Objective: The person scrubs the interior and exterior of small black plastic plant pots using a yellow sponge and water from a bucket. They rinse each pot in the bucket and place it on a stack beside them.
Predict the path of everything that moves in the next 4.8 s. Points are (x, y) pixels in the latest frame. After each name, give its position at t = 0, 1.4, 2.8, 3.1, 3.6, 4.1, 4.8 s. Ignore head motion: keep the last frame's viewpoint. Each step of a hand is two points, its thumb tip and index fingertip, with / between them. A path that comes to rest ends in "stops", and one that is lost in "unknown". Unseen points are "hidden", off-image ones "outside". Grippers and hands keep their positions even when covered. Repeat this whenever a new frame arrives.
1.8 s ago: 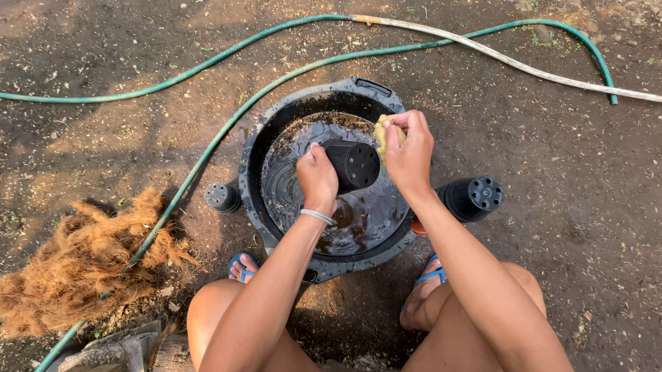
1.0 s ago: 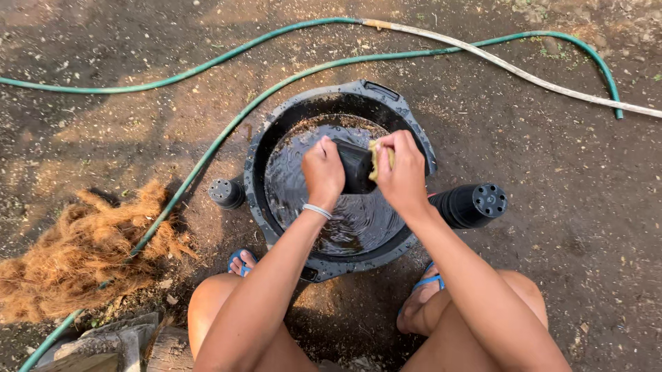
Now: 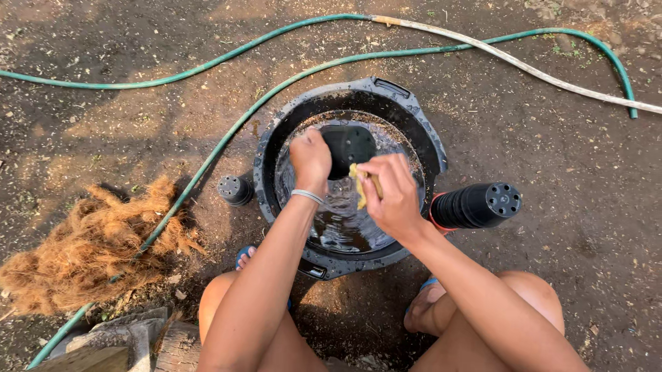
small black plastic plant pot: (346, 149) (339, 150) (382, 164) (376, 164) (372, 123) (350, 120) (353, 144)
yellow sponge: (361, 185) (386, 169) (388, 129) (396, 146) (408, 128) (414, 127) (371, 181)
left hand: (312, 130)/(320, 147) (303, 122)/(315, 144) (376, 139)/(370, 149) (367, 138)/(356, 146) (358, 131)/(367, 120) (326, 108)/(345, 110) (343, 119)/(348, 125)
right hand: (368, 177)/(366, 167) (387, 159)/(388, 152) (393, 139)/(388, 130) (398, 133)/(385, 134) (406, 126)/(412, 126) (406, 137)/(417, 108) (365, 176)/(364, 169)

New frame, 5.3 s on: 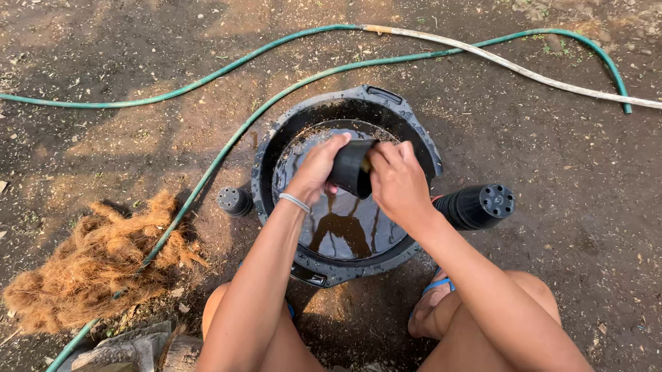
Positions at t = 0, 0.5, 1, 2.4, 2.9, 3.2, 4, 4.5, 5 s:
small black plastic plant pot: (352, 167) (359, 169) (356, 170) (352, 163) (360, 172) (353, 161) (337, 150) (346, 157) (352, 163)
yellow sponge: (367, 164) (383, 167) (366, 195) (360, 192) (362, 187) (363, 184) (373, 156) (347, 187) hidden
left hand: (346, 136)/(351, 153) (349, 138)/(355, 154) (347, 140)/(356, 157) (336, 132)/(352, 144) (352, 139)/(360, 157) (336, 129)/(348, 149) (314, 129)/(341, 119) (331, 130)/(344, 130) (341, 131)/(357, 140)
right hand: (376, 173)/(369, 157) (387, 156)/(372, 166) (368, 194)/(367, 192) (368, 189)/(356, 182) (373, 190)/(371, 180) (367, 182)/(355, 174) (391, 161)/(380, 143) (354, 180)/(348, 170) (365, 177)/(359, 155)

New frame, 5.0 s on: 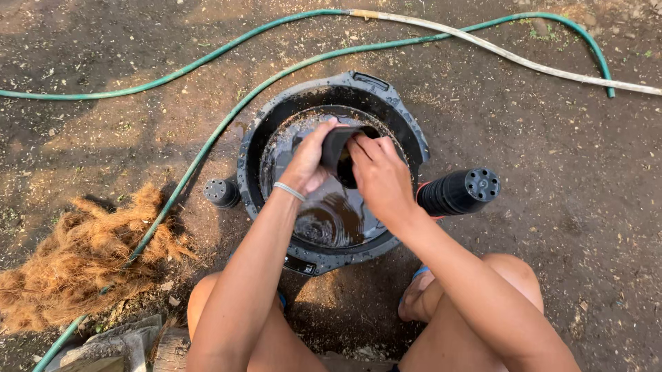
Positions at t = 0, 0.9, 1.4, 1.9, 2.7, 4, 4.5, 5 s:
small black plastic plant pot: (343, 152) (342, 162) (333, 160) (348, 150) (359, 166) (361, 167) (361, 155) (367, 163)
yellow sponge: hidden hidden hidden (355, 149) (343, 171) (347, 178) (353, 165) (349, 176)
left hand: (331, 120)/(348, 128) (331, 133)/(346, 143) (322, 128)/(335, 138) (324, 140)/(353, 126) (345, 134)/(353, 158) (354, 135)/(348, 168) (334, 135)/(361, 134) (351, 129)/(352, 167)
right hand: (357, 166)/(350, 143) (345, 178)/(334, 169) (339, 163)/(333, 154) (353, 155)/(359, 148) (354, 172)/(350, 163) (353, 174)/(349, 166) (357, 176)/(357, 151) (361, 179)/(350, 169)

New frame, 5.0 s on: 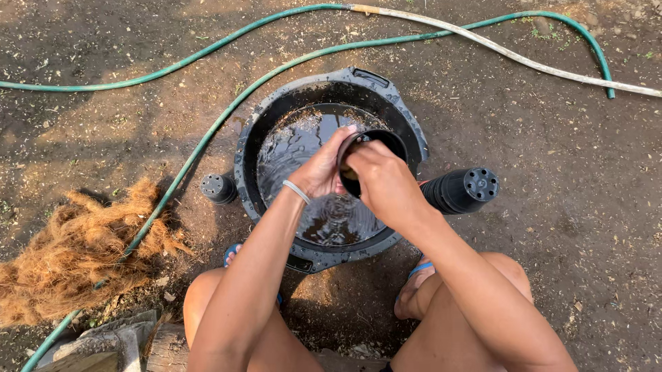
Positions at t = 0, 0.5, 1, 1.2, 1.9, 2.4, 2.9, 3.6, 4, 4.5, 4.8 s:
small black plastic plant pot: (367, 159) (365, 162) (356, 154) (358, 157) (361, 160) (352, 164) (348, 169) (310, 166) (310, 188) (313, 188) (315, 189)
yellow sponge: (350, 172) (360, 159) (372, 145) (342, 161) (352, 163) (338, 176) (346, 186) (351, 193) (351, 203) (351, 215) (351, 222)
left hand: (352, 125)/(352, 163) (351, 131)/(341, 167) (337, 121)/(337, 155) (338, 128)/(348, 151) (342, 126)/(364, 149) (348, 129)/(371, 140) (339, 138)/(345, 157) (312, 167)/(292, 153) (316, 194)/(297, 175) (320, 202)/(295, 188) (325, 186)/(299, 177)
right hand: (361, 175)/(351, 165) (362, 171)/(357, 166) (376, 143)/(380, 132) (351, 162)/(344, 147) (360, 170)/(358, 156) (352, 191)/(339, 178) (351, 192)/(339, 186) (352, 188)/(350, 184) (339, 211)/(346, 211) (344, 208)/(352, 207) (341, 213)/(353, 214)

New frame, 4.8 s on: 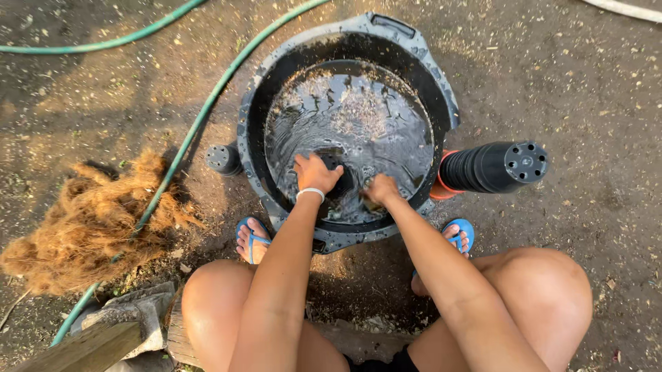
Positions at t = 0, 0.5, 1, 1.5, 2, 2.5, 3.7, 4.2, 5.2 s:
small black plastic plant pot: (331, 170) (310, 115) (313, 123) (320, 117) (316, 118) (331, 121) (326, 115) (310, 119) (326, 184)
yellow sponge: (370, 200) (386, 185) (412, 158) (387, 141) (357, 187) (348, 192) (357, 203) (388, 187) (371, 179)
left hand: (342, 168)/(313, 158) (281, 108)/(300, 120) (268, 109)/(304, 102) (278, 109)/(303, 107) (273, 103)/(298, 101) (290, 100)/(300, 113) (286, 98)/(298, 112) (319, 132)/(290, 94) (342, 196)/(319, 173)
right hand: (360, 191)/(372, 191) (382, 139)/(390, 146) (405, 136)/(403, 142) (380, 148)/(380, 126) (345, 188)/(327, 132) (333, 197)/(324, 145) (336, 201)/(324, 137) (375, 190)/(378, 170) (369, 181)/(378, 170)

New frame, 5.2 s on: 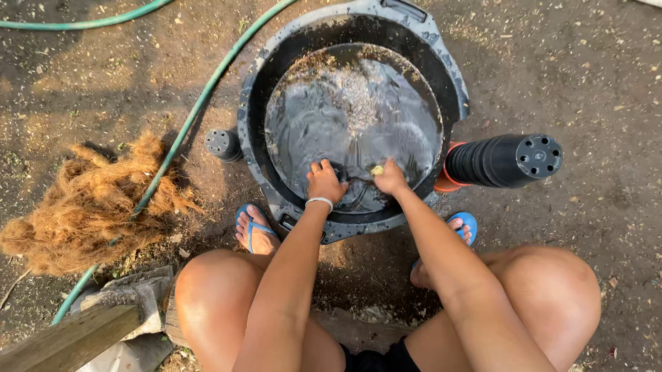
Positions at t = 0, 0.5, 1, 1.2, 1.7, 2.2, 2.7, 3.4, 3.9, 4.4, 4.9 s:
small black plastic plant pot: (331, 174) (330, 165) (329, 156) (324, 139) (322, 129) (536, 141) (528, 168) stops
yellow sponge: (378, 170) hidden hidden hidden (396, 133) hidden hidden (349, 187) (342, 202) (351, 213) (382, 211)
left hand: (347, 186)/(324, 162) (351, 187)/(330, 164) (337, 155)/(313, 133) (322, 132)/(304, 141) (301, 111)/(306, 121) (519, 167)/(535, 95) (520, 190)/(546, 137) (280, 228)/(267, 213) (271, 218)/(259, 219) (277, 216)/(273, 215) (237, 159)/(232, 158)
right hand: (375, 173)/(385, 161) (372, 152)/(376, 167) (373, 132)/(377, 148) (371, 121)/(376, 139) (391, 148)/(406, 120) (328, 199)/(323, 169) (323, 212)/(319, 188) (324, 219)/(313, 197) (357, 208)/(343, 184) (373, 225)/(354, 192) (395, 225)/(379, 203)

